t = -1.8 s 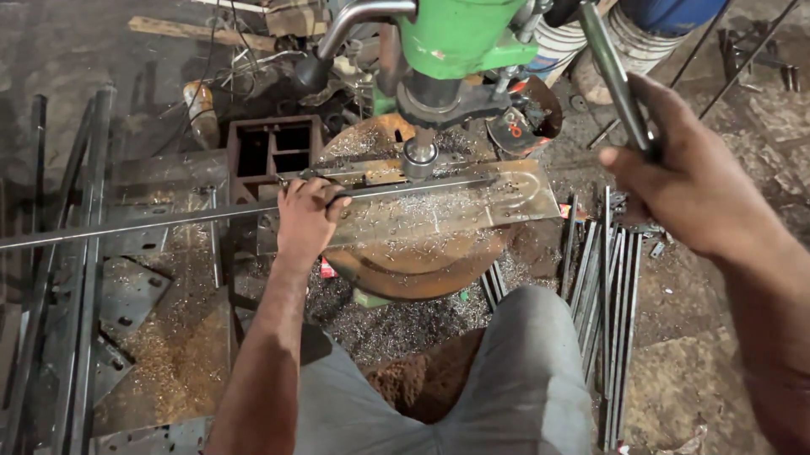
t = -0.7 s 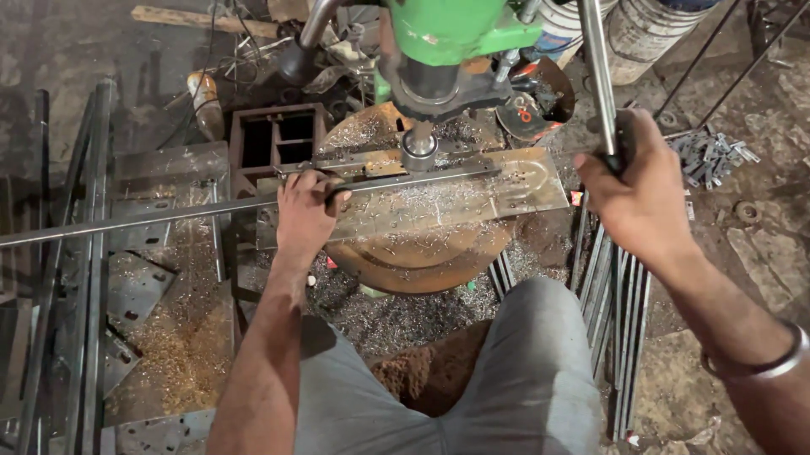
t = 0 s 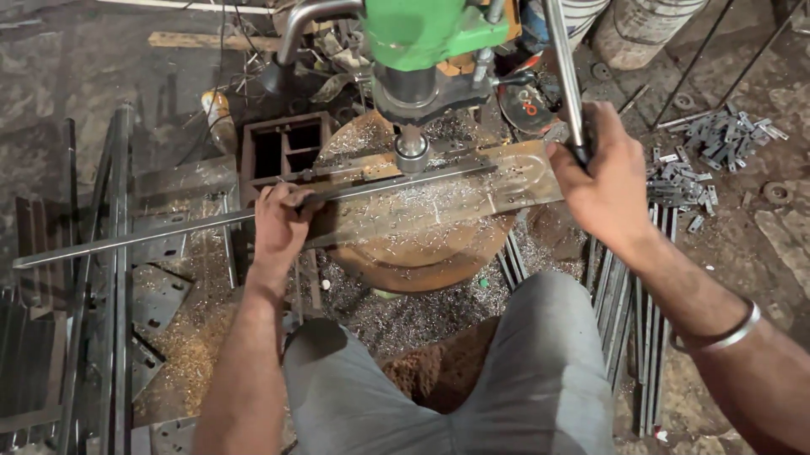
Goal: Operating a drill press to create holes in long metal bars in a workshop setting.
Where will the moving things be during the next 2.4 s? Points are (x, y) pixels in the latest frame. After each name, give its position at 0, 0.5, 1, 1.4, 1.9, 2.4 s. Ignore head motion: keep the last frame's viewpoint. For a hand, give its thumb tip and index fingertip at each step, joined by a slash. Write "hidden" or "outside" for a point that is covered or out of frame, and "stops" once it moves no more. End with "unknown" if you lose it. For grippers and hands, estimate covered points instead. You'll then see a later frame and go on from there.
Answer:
steel drill press feed lever: (566, 76) (562, 69) (528, 48) (525, 60) (523, 61) (528, 57)
left hand: (313, 208)/(312, 194) (302, 214)/(310, 193) (306, 210)/(311, 196) (278, 207)/(272, 197) (274, 210)/(254, 219) (277, 226)/(263, 225)
right hand: (553, 145)/(575, 123) (550, 141)/(571, 119) (499, 76)/(500, 87) (504, 64)/(516, 52) (505, 69)/(514, 47) (498, 49)/(509, 42)

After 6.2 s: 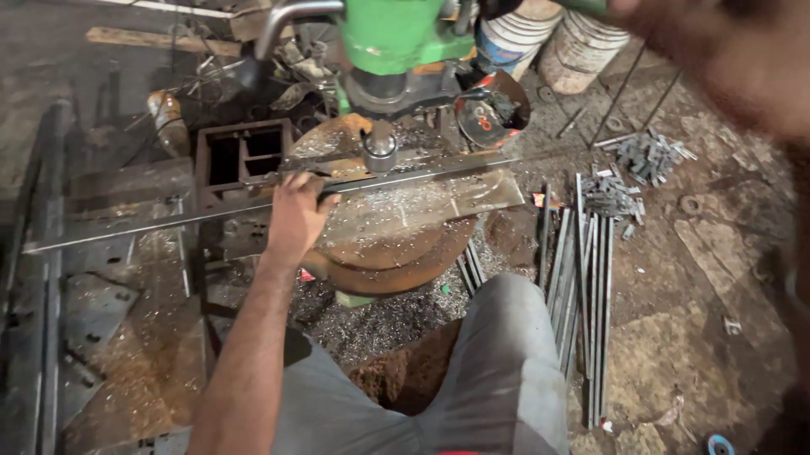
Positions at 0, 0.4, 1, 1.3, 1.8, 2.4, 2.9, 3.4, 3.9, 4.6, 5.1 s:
long square metal bar: (273, 203) (281, 200) (280, 199) (282, 198) (306, 191) (311, 190) (302, 191) stops
steel drill press feed lever: (585, 6) (554, 58) (535, 71) (539, 73) (535, 72) (529, 73) (495, 57) (499, 46) (496, 48) (495, 47) (497, 62)
left hand: (336, 196)/(324, 181) (336, 195)/(330, 182) (338, 196)/(329, 183) (339, 196)/(329, 184) (305, 194)/(300, 186) (309, 196)/(300, 188) (302, 197)/(299, 187) (300, 194)/(301, 187) (304, 197)/(300, 185) stops
right hand: (620, 16)/outside (547, 133)/(569, 29) (526, 149)/(559, 72) (520, 148)/(541, 140) (522, 139)/(539, 144) (518, 139)/(534, 139) (474, 80)/(480, 89) (478, 57)/(485, 61) (478, 53)/(490, 50) (474, 49)/(492, 33) (477, 91)/(479, 93)

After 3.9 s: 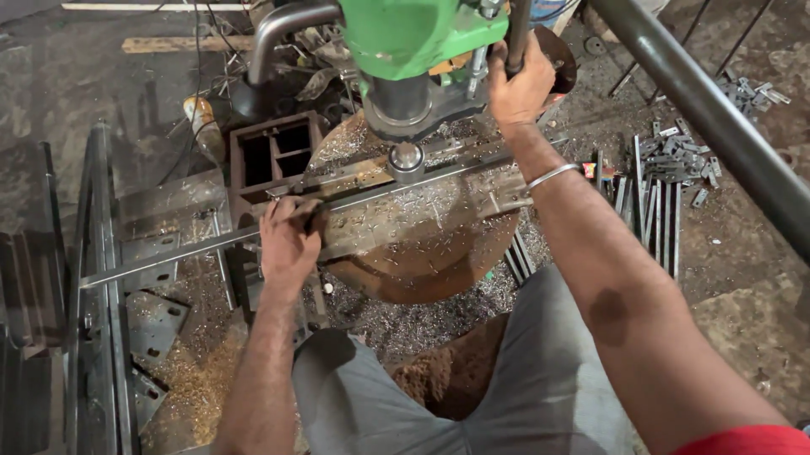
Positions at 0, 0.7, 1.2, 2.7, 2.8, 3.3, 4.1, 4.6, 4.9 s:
long square metal bar: (327, 206) (327, 207) (322, 205) (374, 202) (379, 198) (390, 193) stops
steel drill press feed lever: (518, 33) (517, 31) (520, 49) hidden hidden hidden (596, 82) (605, 90) (585, 95)
left hand: (323, 216)/(319, 203) (319, 218)/(321, 207) (324, 220)/(320, 208) (330, 221)/(326, 217) (335, 220)/(331, 212) (349, 214)/(340, 207) stops
right hand: (498, 42)/(511, 36) (493, 36)/(512, 15) (499, 84)/(501, 86) unknown

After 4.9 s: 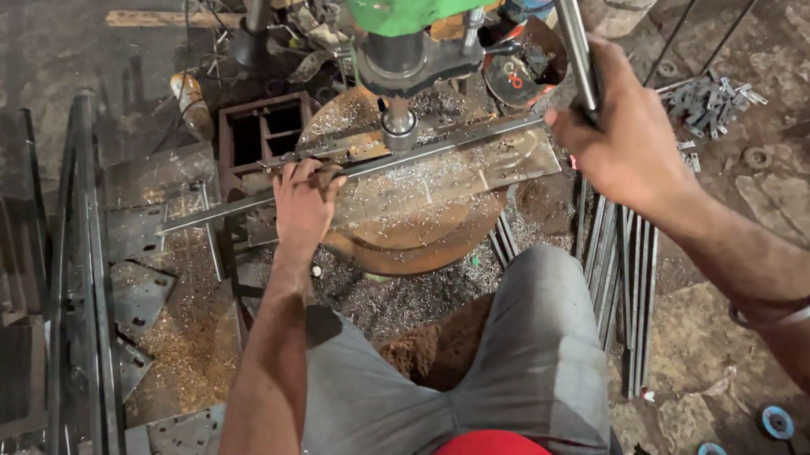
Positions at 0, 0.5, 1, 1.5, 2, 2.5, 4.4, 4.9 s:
long square metal bar: (386, 162) (396, 159) (408, 157) (409, 157) (404, 161) (407, 162) (423, 160) (425, 162)
steel drill press feed lever: (577, 51) (570, 51) (557, 49) (526, 4) outside outside hidden hidden
left hand: (342, 182)/(336, 172) (301, 196)/(299, 181) (311, 190)/(299, 186) (302, 202)/(302, 189) (306, 198)/(301, 181) (309, 191)/(302, 188) (338, 200)/(321, 183) (323, 200)/(314, 188)
right hand: (554, 116)/(589, 41) (554, 108)/(579, 89) (545, 107)/(565, 84) (506, 17)/(512, 29) (506, 21)/(521, 1) (504, 21)/(518, 3) unknown

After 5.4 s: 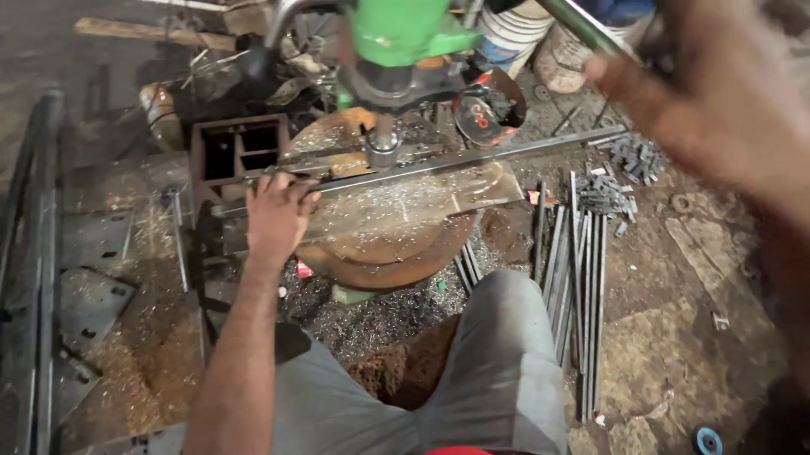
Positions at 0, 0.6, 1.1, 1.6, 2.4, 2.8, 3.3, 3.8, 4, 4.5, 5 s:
long square metal bar: (420, 168) (420, 164) (424, 163) (429, 158) (448, 160) (435, 161) (430, 160) (431, 160) (435, 160) (449, 165) (451, 165)
steel drill press feed lever: (589, 28) (545, 54) (532, 63) (524, 58) (511, 57) (490, 62) (485, 67) (481, 67) (485, 63) (489, 51) (531, 78)
left hand: (317, 195)/(310, 184) (316, 194)/(312, 181) (316, 195)/(307, 184) (284, 197)/(281, 186) (288, 202)/(279, 199) (280, 204)/(278, 192) (281, 202)/(274, 192) (281, 205)/(273, 193) (280, 204)/(273, 192) (285, 208)/(280, 196) (278, 214)/(285, 199)
right hand: (584, 83)/(624, 8) (532, 127)/(549, 47) (516, 135)/(537, 112) (512, 122)/(527, 113) (484, 99)/(492, 105) (470, 68)/(475, 62) (470, 60)/(474, 57) (462, 55)/(469, 50) (466, 55)/(476, 46) (476, 43)/(471, 43) (510, 138)/(518, 137)

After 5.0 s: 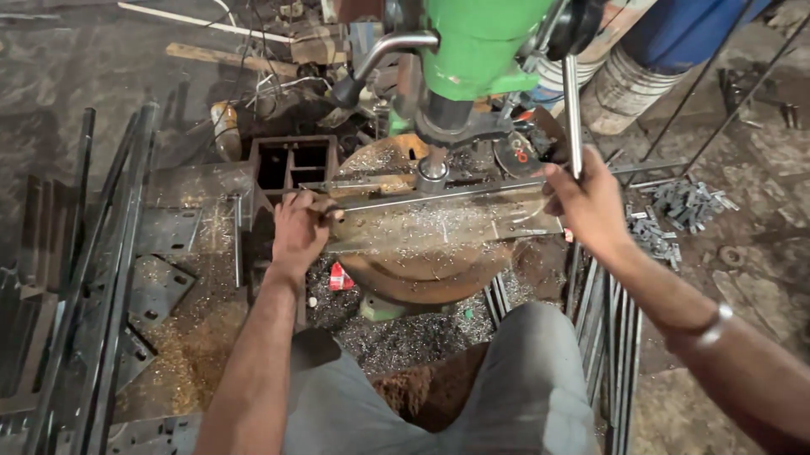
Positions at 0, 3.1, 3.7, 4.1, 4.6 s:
long square metal bar: (489, 188) (527, 180) stops
steel drill press feed lever: (573, 114) hidden (601, 102) (586, 108) (587, 127)
left hand: (325, 221)/(332, 208) (373, 207)/(372, 194) (375, 210)/(372, 201) stops

